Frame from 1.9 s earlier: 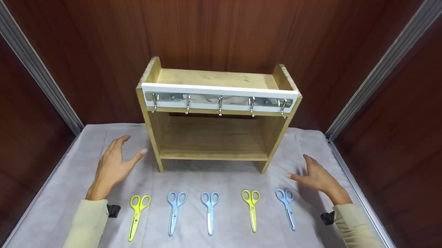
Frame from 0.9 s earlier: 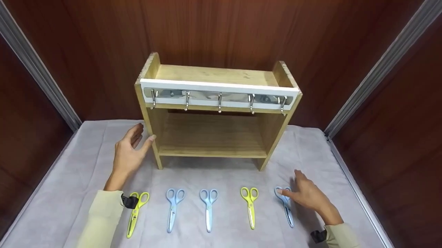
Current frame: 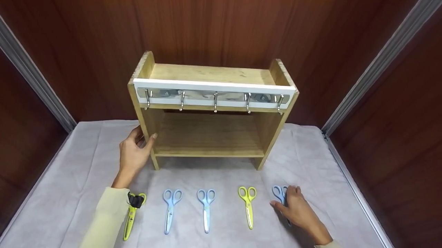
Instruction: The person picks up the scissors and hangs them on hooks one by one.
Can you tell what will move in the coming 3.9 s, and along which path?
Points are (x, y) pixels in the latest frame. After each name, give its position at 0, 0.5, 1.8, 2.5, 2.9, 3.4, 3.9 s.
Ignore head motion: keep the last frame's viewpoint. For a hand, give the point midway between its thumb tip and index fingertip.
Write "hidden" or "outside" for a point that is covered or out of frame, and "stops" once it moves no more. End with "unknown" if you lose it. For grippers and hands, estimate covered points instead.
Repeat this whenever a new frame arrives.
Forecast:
light blue scissors: (282, 199) (282, 199) (284, 196) (289, 186) (284, 184) (277, 179) (274, 169)
right hand: (285, 192) (286, 192) (290, 195) (293, 188) (282, 181) (274, 173) (269, 165)

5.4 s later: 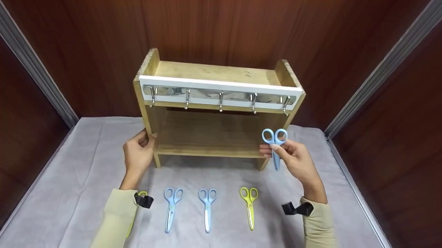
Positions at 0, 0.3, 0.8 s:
light blue scissors: (276, 146) (278, 141) (280, 133)
right hand: (271, 144) (274, 139) (276, 129)

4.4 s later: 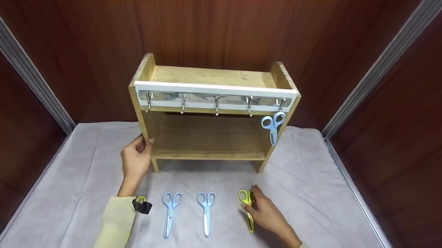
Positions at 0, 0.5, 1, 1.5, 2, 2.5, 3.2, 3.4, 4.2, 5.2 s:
yellow scissors: (248, 207) (248, 207) (249, 207) (250, 207) (252, 202) (254, 192) (246, 182) (244, 179) (241, 156) (244, 132)
right hand: (251, 193) (250, 196) (254, 196) (254, 199) (258, 196) (258, 193) (245, 177) (242, 174) (239, 151) (242, 127)

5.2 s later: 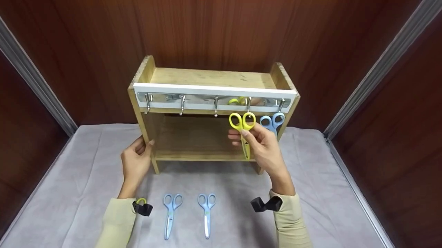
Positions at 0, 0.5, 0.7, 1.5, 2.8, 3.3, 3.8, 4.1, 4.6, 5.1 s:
left hand: (154, 135) (154, 136) (154, 136) (154, 136) (154, 149) (165, 163) (182, 169) (190, 176) (201, 189) (211, 196)
right hand: (241, 128) (240, 127) (240, 125) (244, 131) (274, 147) (281, 148) (281, 144) (276, 143) stops

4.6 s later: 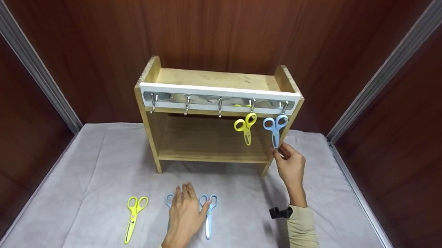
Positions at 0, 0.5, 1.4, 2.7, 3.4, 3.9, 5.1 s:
light blue scissors: (209, 213) (209, 213) (208, 211) (207, 194) (213, 187) (213, 173) (214, 136)
left hand: (203, 189) (212, 197) (211, 198) (213, 197) (223, 181) (223, 166) (225, 130)

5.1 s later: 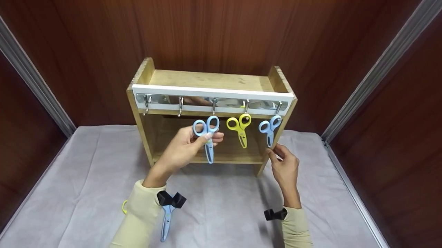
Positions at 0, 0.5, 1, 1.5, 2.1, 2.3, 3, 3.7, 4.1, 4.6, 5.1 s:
left hand: (219, 131) (219, 125) (218, 126) (215, 131) (205, 143) (201, 150) (190, 171) (174, 190) (171, 200) stops

